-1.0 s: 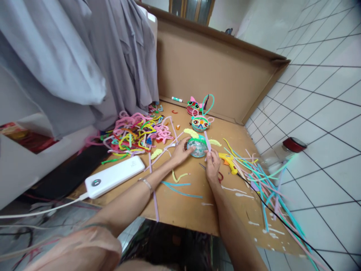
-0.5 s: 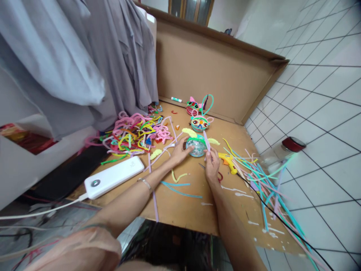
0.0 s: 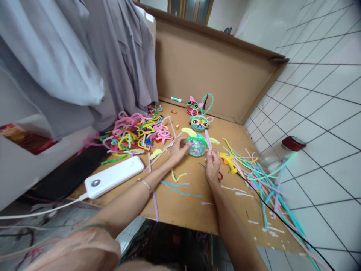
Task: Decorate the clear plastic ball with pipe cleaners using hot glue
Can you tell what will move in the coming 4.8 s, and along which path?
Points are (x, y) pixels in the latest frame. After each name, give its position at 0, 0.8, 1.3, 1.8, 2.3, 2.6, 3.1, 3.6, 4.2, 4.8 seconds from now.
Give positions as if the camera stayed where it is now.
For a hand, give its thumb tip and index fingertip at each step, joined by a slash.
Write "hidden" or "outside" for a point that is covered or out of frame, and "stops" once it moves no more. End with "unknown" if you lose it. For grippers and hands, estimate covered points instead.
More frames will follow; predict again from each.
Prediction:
lilac pipe cleaner: (209, 143) (193, 156) (191, 152) (195, 151) (194, 152) (197, 149) (204, 147) (197, 160) (195, 164) (194, 164)
lilac pipe cleaner: (208, 141) (192, 153) (183, 151) (178, 158) (163, 166) stops
left hand: (189, 144)/(186, 140) (188, 141)/(189, 148) (174, 130)/(178, 136) (177, 135)/(180, 139) (185, 142)/(189, 138) (187, 143)/(188, 144) (190, 142)/(186, 143) (193, 145)/(191, 146) (200, 154)/(197, 155) (201, 154)/(198, 154)
right hand: (210, 152)/(204, 152) (193, 158)/(192, 166) (192, 159)/(192, 165) (197, 157)/(196, 165) (196, 157)/(195, 165) (200, 154)/(199, 158) (211, 151)/(215, 153) (204, 152)/(206, 153) (199, 155)/(198, 155) (198, 155)/(197, 155)

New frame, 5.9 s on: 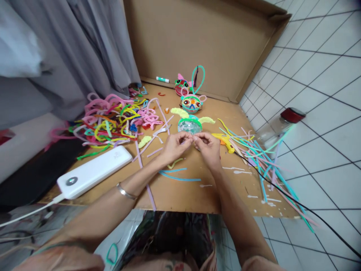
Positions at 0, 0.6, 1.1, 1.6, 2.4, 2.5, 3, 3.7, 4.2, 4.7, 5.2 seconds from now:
lilac pipe cleaner: (191, 141) (192, 143) (193, 142) (185, 136) stops
yellow hot glue gun: (225, 140) (225, 140) (225, 140) (222, 139) (227, 126) (220, 128) stops
left hand: (195, 140)/(193, 142) (198, 137)/(191, 141) (198, 138)/(193, 145) (193, 132)/(187, 139) (188, 128)/(187, 135) stops
right hand: (194, 137)/(193, 139) (196, 134)/(197, 138) (196, 134)/(197, 139) (220, 140)/(230, 142) (222, 134)/(230, 130) (216, 135)/(224, 131) (215, 135)/(219, 137) stops

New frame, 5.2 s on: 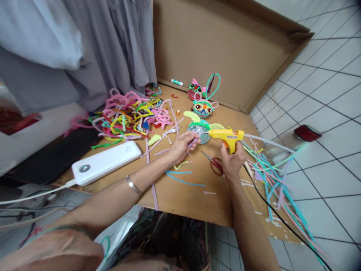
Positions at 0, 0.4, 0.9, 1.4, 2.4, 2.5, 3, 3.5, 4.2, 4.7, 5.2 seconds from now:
lilac pipe cleaner: (195, 139) (195, 139) (195, 138) (195, 138) (194, 140) (194, 141) (196, 144) (201, 149) stops
yellow hot glue gun: (228, 136) (230, 136) (229, 136) (228, 136) (225, 147) (225, 147) (230, 151) stops
left hand: (198, 132)/(197, 138) (197, 133)/(197, 138) (198, 133)/(197, 138) (197, 133)/(197, 138) (196, 133)/(197, 139) (197, 133)/(197, 139) (201, 135)/(199, 141) (208, 142)/(204, 150) (210, 145)/(205, 152) stops
right hand: (223, 143)/(227, 146) (224, 143)/(228, 147) (223, 143)/(228, 147) (223, 143)/(227, 148) (224, 150)/(228, 150) (224, 150)/(228, 152) (216, 145)/(214, 145) (206, 147)/(205, 147) (205, 146)/(205, 148) (206, 148)/(206, 149) (208, 147)/(205, 151)

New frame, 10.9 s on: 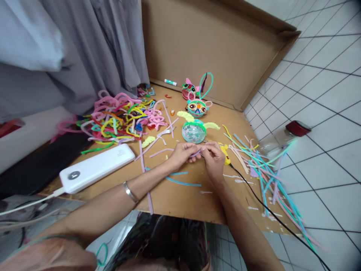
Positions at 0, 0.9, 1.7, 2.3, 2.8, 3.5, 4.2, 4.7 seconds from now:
lilac pipe cleaner: (196, 152) (193, 147) (197, 151) (194, 147) (193, 148) (183, 154) (177, 157) (177, 157)
lilac pipe cleaner: (162, 151) (162, 151) (162, 151) (162, 151) (177, 151) (179, 133) (189, 142) (190, 154)
left hand: (204, 146)/(199, 156) (202, 146)/(198, 152) (200, 150)/(196, 159) (188, 128)/(187, 140) (172, 152)/(174, 150) (185, 130)/(181, 128) (195, 137)/(189, 138) (194, 136)/(189, 136)
right hand: (203, 147)/(200, 150) (202, 148)/(199, 149) (200, 150)/(201, 153) (202, 150)/(205, 152) (200, 150)/(201, 152) (191, 153)/(192, 156) (193, 150)/(191, 145) (194, 149)/(194, 148)

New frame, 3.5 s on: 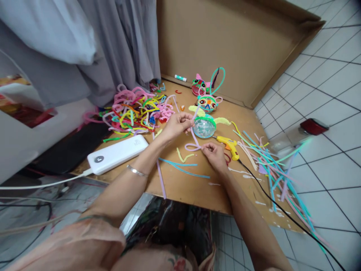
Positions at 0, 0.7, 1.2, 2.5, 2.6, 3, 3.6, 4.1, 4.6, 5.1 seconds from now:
lilac pipe cleaner: (193, 125) (202, 134) (202, 145) (206, 149) (205, 149) (205, 150) (203, 152) (205, 149) (204, 149) (205, 138)
left hand: (197, 123)/(193, 122) (206, 130)/(200, 131) (205, 129)/(200, 129) (212, 139)/(210, 140) (212, 140)/(209, 141) (213, 140)/(209, 141) (212, 142)/(207, 147) (209, 144)/(204, 151) (213, 142)/(207, 147) (210, 137)/(202, 144)
right hand: (202, 147)/(202, 149) (204, 143)/(202, 138) (205, 142)/(205, 141) (208, 141)/(206, 144) (207, 141)/(206, 144) (207, 142)/(206, 144) (209, 141)/(207, 142) (213, 142)/(207, 146) (214, 141)/(210, 144) (236, 136)/(234, 137)

